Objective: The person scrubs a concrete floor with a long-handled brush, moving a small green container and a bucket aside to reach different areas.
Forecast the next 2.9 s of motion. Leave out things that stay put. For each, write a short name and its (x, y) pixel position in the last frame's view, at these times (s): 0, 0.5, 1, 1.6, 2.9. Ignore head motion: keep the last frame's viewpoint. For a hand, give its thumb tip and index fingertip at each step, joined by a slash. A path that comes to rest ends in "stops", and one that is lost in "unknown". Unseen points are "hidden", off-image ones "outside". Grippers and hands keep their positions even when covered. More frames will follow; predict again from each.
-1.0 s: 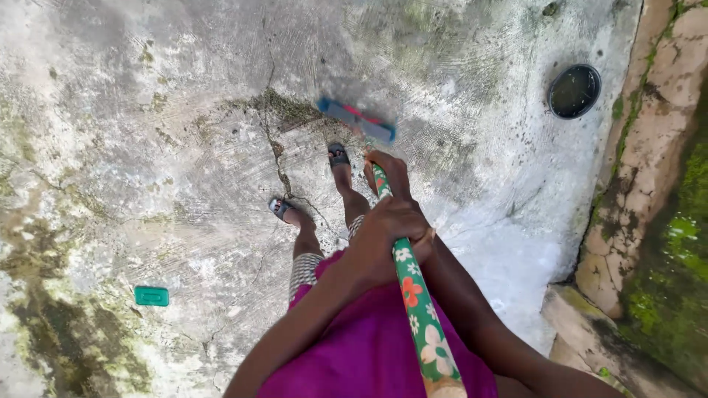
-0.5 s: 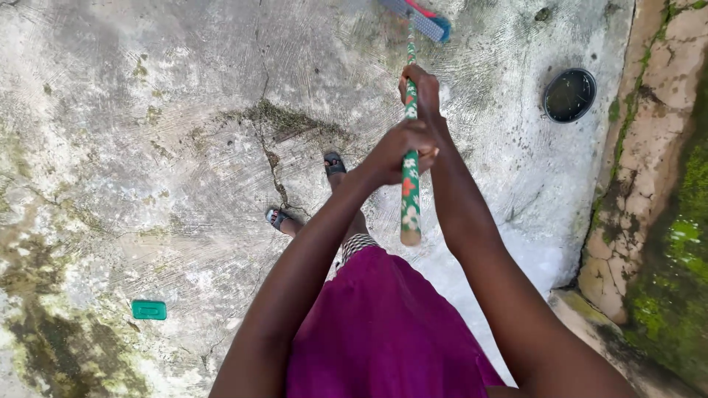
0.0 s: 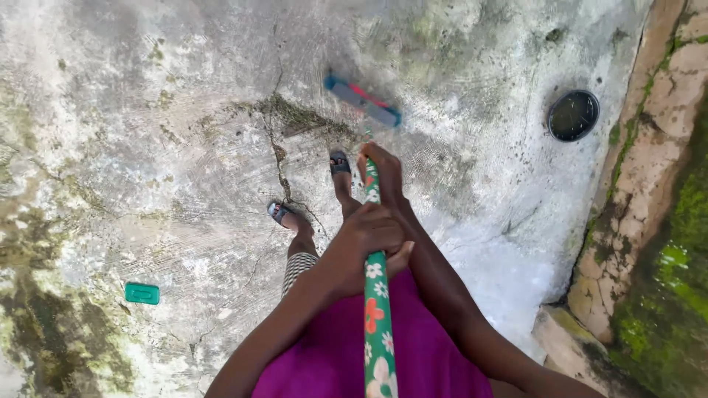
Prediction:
long-handled scrub brush with green floral handle: (373, 188) (421, 101) (318, 189) (301, 255) (228, 250)
left hand: (411, 248)/(382, 253) (437, 152)/(422, 147) (343, 241)/(317, 260) (332, 311)/(318, 321) (241, 303)/(229, 314)
right hand: (361, 153)/(363, 158) (408, 81)/(416, 72) (311, 150)/(316, 149) (288, 218)/(290, 215) (231, 217)/(233, 218)

